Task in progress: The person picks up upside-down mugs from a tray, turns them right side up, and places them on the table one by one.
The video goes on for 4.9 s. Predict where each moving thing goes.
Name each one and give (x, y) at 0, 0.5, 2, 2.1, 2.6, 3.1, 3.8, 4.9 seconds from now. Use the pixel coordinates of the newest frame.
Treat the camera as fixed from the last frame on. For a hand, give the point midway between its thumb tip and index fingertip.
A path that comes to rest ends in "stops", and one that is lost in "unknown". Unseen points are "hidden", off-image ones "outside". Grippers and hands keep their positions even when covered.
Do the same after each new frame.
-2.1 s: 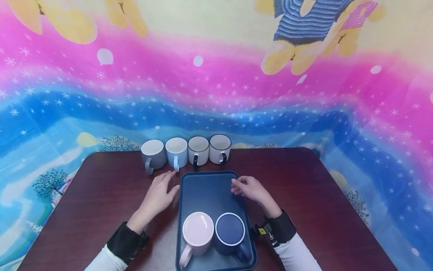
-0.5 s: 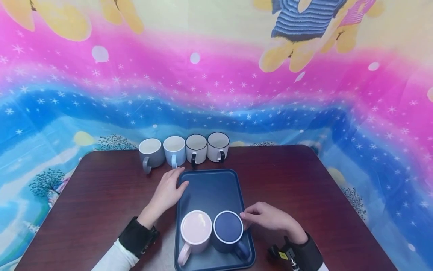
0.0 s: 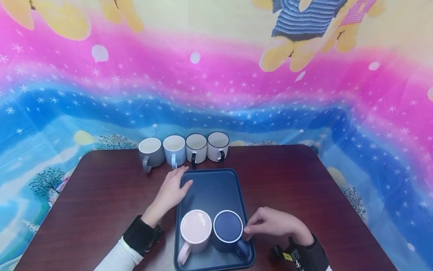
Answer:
dark blue mug: (227, 231) (227, 231) (229, 229) (229, 228) (230, 218) (229, 204) (230, 185) (230, 159)
right hand: (246, 235) (243, 246) (243, 246) (243, 244) (243, 229) (245, 214) (244, 199) (243, 175)

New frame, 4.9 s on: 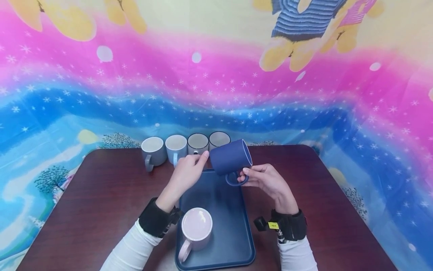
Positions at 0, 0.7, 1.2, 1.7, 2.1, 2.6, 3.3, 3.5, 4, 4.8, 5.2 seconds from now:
dark blue mug: (231, 157) (232, 149) (234, 144) (236, 139) (236, 137) (234, 136) (235, 135) (235, 135) (234, 134) (232, 132) (230, 130)
left hand: (206, 161) (214, 154) (219, 153) (223, 159) (227, 155) (227, 151) (225, 149) (226, 148) (225, 147) (225, 142) (226, 140)
right hand: (243, 173) (243, 166) (244, 161) (245, 156) (243, 154) (239, 154) (240, 153) (241, 152) (239, 152) (238, 150) (240, 153)

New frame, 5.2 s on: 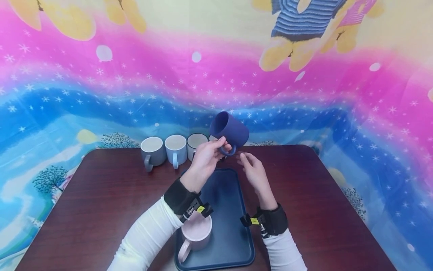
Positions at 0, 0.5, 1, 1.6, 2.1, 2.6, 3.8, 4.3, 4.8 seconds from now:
dark blue mug: (229, 129) (232, 130) (236, 134) (240, 139) (241, 141) (241, 143) stops
left hand: (225, 140) (231, 138) (237, 140) (241, 144) (243, 145) (243, 148) (241, 151) (237, 150) unknown
right hand: (240, 153) (241, 157) (245, 160) (250, 164) (253, 166) (256, 169) (266, 171) stops

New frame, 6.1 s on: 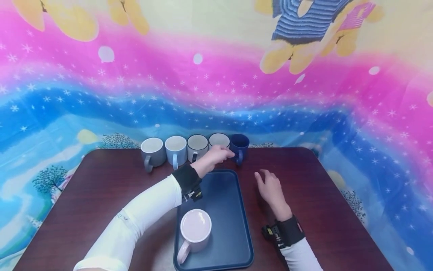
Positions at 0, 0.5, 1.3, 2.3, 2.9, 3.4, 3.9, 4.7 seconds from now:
left hand: (234, 155) (220, 152) (201, 162) (188, 190) (184, 207) (180, 225) (181, 245) (187, 255)

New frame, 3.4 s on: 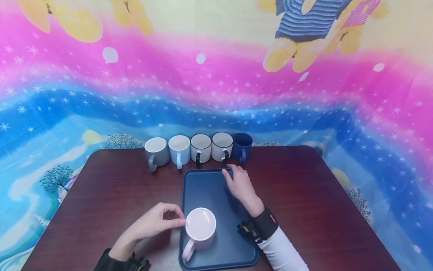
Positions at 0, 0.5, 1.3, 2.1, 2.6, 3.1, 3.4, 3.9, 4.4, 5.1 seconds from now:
pink mug: (201, 229) (201, 229) (202, 228) (202, 225) (201, 208) (199, 191) (198, 181) (196, 169) (198, 156) (204, 149)
left hand: (185, 223) (186, 244) (192, 254) (189, 242) (189, 222) (189, 207) (190, 198) (189, 187) (193, 174) (200, 166)
right hand: (225, 169) (220, 169) (214, 170) (219, 169) (220, 168) (222, 166) (221, 166) (221, 166) (218, 169) (211, 167)

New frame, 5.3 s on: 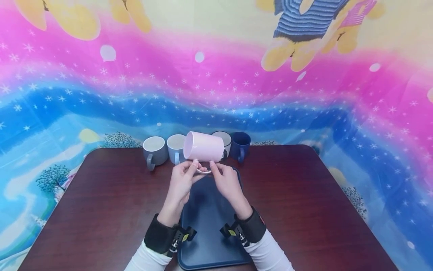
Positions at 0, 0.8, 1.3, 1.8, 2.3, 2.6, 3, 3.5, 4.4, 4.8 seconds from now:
pink mug: (204, 147) (206, 147) (206, 146) (208, 147) (208, 147) (208, 147) (213, 144) (226, 140) (254, 135) (262, 137)
left hand: (200, 164) (202, 163) (202, 163) (203, 163) (206, 164) (206, 164) (206, 164) (205, 167) (193, 174) (186, 178)
right hand: (210, 164) (211, 163) (212, 161) (215, 162) (218, 162) (219, 161) (224, 159) (234, 156) (259, 149) (266, 149)

